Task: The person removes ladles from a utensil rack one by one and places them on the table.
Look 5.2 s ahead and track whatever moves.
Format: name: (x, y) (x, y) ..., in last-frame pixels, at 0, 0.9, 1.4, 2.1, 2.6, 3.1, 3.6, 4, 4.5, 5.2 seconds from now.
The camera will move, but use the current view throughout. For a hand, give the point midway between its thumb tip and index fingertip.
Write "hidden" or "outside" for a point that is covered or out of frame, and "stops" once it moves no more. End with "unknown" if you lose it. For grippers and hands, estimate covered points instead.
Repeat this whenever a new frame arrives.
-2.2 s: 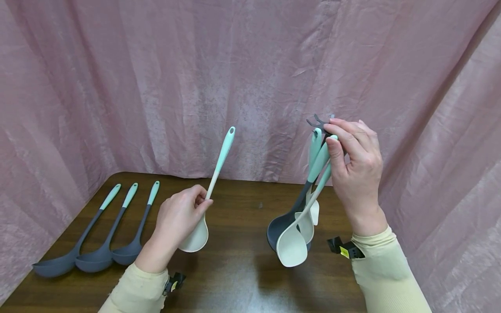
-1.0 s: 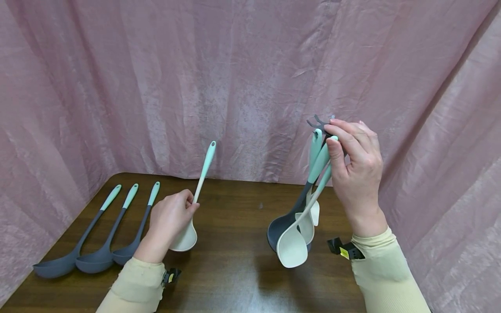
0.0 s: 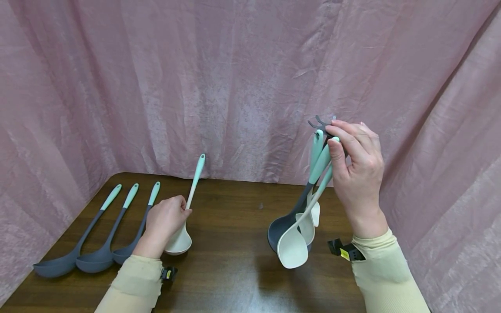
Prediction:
cream ladle with mint handle: (189, 204) (184, 209) (181, 212) (178, 215) (174, 216) (173, 218) stops
left hand: (186, 212) (182, 215) (178, 218) (175, 221) (172, 222) (171, 224) (171, 224) (171, 225) (169, 221) (175, 207)

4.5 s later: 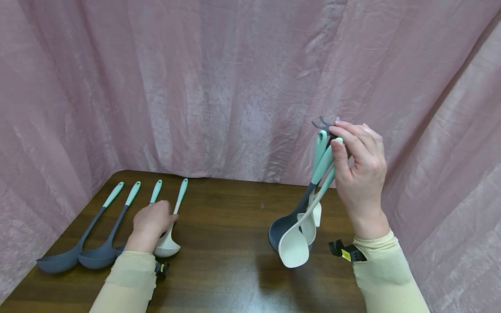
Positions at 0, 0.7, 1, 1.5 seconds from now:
left hand: (171, 219) (177, 205) (183, 200) (194, 196)
right hand: (329, 134) (334, 131) (342, 130) (341, 133)

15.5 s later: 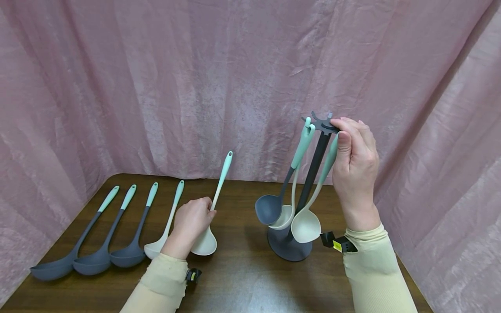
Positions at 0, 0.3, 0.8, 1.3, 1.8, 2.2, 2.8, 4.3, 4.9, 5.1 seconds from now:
cream ladle with mint handle: (214, 203) (211, 205) (207, 208) (203, 210) (199, 213) (197, 215) (195, 217) (192, 220) stops
left hand: (211, 212) (209, 213) (205, 215) (200, 217) (196, 220) (195, 221) (193, 224) (190, 227) stops

